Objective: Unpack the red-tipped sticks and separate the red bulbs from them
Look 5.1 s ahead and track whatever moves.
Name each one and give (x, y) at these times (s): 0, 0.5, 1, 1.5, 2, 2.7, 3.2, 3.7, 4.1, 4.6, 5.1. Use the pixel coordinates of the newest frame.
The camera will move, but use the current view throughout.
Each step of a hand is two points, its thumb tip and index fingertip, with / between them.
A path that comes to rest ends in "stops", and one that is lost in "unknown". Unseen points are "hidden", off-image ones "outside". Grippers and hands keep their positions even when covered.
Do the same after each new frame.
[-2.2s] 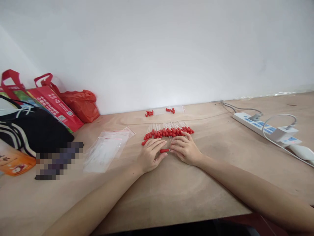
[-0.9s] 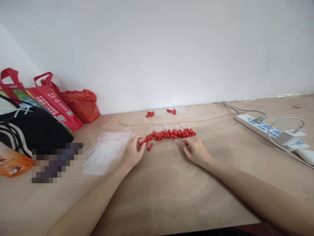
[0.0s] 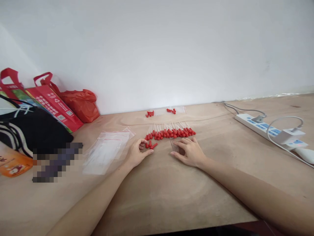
red rubber bulb: (147, 138) (147, 138) (149, 133) (162, 152) (166, 153) (167, 156) (156, 152) (140, 141) (139, 144) (144, 145) (144, 145)
clear glass dropper tube: hidden hidden (151, 128) (173, 152) (173, 152) (173, 156) (180, 149) (181, 140) (177, 147) (173, 148) hidden
left hand: (153, 150)/(148, 145) (154, 142)/(150, 139) (154, 133)/(152, 137) (159, 154)/(160, 153) (166, 155)/(168, 151) (166, 157)/(166, 158) (157, 154)/(159, 155) (141, 142)/(140, 139) (146, 143)/(143, 145) (143, 139)/(141, 141) (147, 136)/(146, 142)
right hand: (173, 154)/(174, 145) (177, 146)/(177, 143) (178, 144)/(178, 143) (175, 154)/(170, 144) (173, 154)/(171, 152) (173, 156)/(174, 157) (181, 151)/(179, 152) (187, 145)/(182, 143) (181, 147)/(177, 145) (178, 146)/(177, 144) (167, 165)/(170, 145)

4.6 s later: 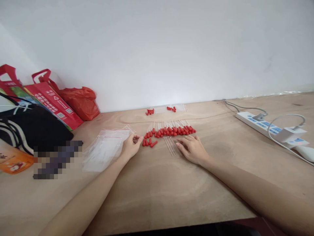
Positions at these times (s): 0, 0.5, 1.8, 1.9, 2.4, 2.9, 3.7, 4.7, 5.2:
red rubber bulb: (146, 136) (147, 135) (160, 150) (161, 149) (164, 152) (164, 157) (136, 139) (142, 143) (142, 143)
clear glass dropper tube: hidden (149, 128) (172, 144) (172, 146) (169, 152) (170, 156) (175, 144) (165, 146) (165, 146)
left hand: (142, 137)/(141, 139) (147, 134)/(146, 140) (159, 152)/(159, 153) (160, 152)/(159, 153) (165, 155)/(166, 150) (163, 156)/(163, 159) (137, 141)/(137, 138) (139, 139)/(138, 140) (148, 134)/(144, 136)
right hand: (178, 144)/(176, 142) (166, 162)/(170, 143) (174, 151)/(179, 131) (173, 152)/(173, 136) (170, 152)/(169, 151) (172, 155)/(171, 156) (181, 147)/(175, 143) (168, 145)/(165, 144) (171, 145)/(169, 142)

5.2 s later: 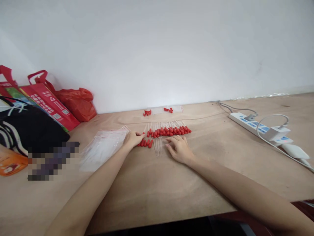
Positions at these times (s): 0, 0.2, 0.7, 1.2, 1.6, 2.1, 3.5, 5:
red rubber bulb: (143, 134) (139, 131) (162, 151) (163, 151) (163, 154) (148, 145) (138, 144) hidden
clear glass dropper tube: (146, 128) (143, 121) (169, 150) (169, 150) (168, 153) (171, 146) (162, 145) hidden
red rubber bulb: hidden (148, 134) (148, 134) (148, 134) (148, 134) (148, 134) (148, 134) (163, 153)
clear glass dropper tube: hidden hidden hidden hidden hidden (149, 127) (150, 127) (169, 152)
left hand: (145, 134)/(141, 137) (140, 132)/(138, 134) (160, 153)/(160, 152) (164, 154)/(167, 149) (161, 155)/(163, 156) (147, 147)/(150, 145) (150, 131)/(146, 137) (163, 153)/(165, 153)
right hand: (168, 145)/(166, 142) (170, 144)/(168, 138) (170, 153)/(166, 148) (170, 152)/(167, 150) (171, 154)/(168, 154) (177, 146)/(173, 144) (160, 148)/(162, 147) (171, 152)/(168, 152)

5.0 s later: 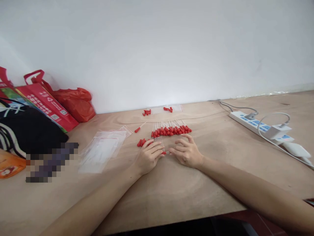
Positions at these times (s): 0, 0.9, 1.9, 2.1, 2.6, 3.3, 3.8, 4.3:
red rubber bulb: (164, 153) (146, 146) (138, 144) (138, 144) (138, 144) hidden hidden hidden
clear glass dropper tube: (169, 152) (176, 145) (163, 146) hidden hidden hidden hidden hidden
red rubber bulb: (137, 130) (137, 130) (134, 128) (135, 126) (135, 130) (162, 153) (162, 156) (152, 151)
clear glass dropper tube: (143, 125) (143, 125) (141, 124) (141, 123) (145, 124) (169, 152) (168, 155) (173, 149)
left hand: (163, 154)/(165, 153) (146, 148)/(149, 147) (136, 129)/(134, 128) (138, 128)/(135, 128) (139, 130)/(138, 129) (165, 154)/(165, 150) (162, 156)/(164, 156) (154, 152)/(156, 153)
right hand: (171, 152)/(169, 152) (179, 146)/(176, 145) (162, 149)/(166, 147) (160, 154)/(163, 146) (167, 146)/(167, 137) (169, 153)/(167, 151) (170, 156)/(169, 155) (175, 151)/(173, 150)

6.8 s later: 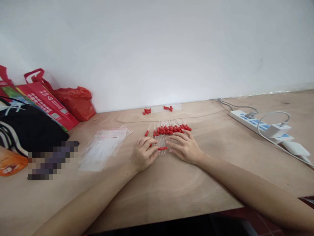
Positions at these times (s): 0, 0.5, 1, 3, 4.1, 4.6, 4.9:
red rubber bulb: (162, 149) (163, 151) (163, 154) (137, 142) hidden hidden hidden
red rubber bulb: (147, 133) (147, 133) (147, 133) (147, 133) (164, 150) (163, 153) (163, 153)
clear glass dropper tube: (149, 126) (149, 126) (149, 126) (150, 126) (170, 149) (170, 153) (169, 153)
left hand: (158, 149)/(159, 149) (164, 152)/(165, 151) (162, 154)/(163, 155) (149, 129)/(145, 133) (165, 152)/(166, 148) (164, 154)/(164, 155) (162, 153)/(163, 155)
right hand: (170, 150)/(167, 145) (170, 151)/(167, 151) (172, 151)/(169, 152) (177, 140)/(172, 139) (171, 150)/(168, 149) (172, 153)/(170, 153) (172, 153)/(170, 152)

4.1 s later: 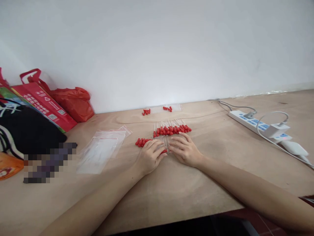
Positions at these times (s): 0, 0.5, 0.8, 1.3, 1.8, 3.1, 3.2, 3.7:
red rubber bulb: (164, 151) (165, 155) (164, 154) (133, 136) (132, 140) hidden hidden hidden
clear glass dropper tube: (171, 150) (170, 154) (169, 154) (173, 136) (171, 144) (172, 146) (172, 146) hidden
glass dropper with red bulb: (155, 134) (155, 134) (155, 134) (155, 134) (155, 134) (158, 122) (159, 128) (166, 148)
left hand: (165, 153)/(166, 149) (164, 155)/(165, 156) (162, 154)/(164, 157) (135, 137)/(135, 134) (140, 137)/(136, 138) (157, 128)/(154, 128) (156, 134)/(155, 133) (160, 150)/(161, 149)
right hand: (171, 151)/(168, 150) (172, 154)/(170, 153) (173, 153)/(171, 153) (179, 140)/(173, 137) (173, 142)/(168, 143) (178, 139)/(176, 131) (177, 140)/(176, 128) (169, 148)/(167, 146)

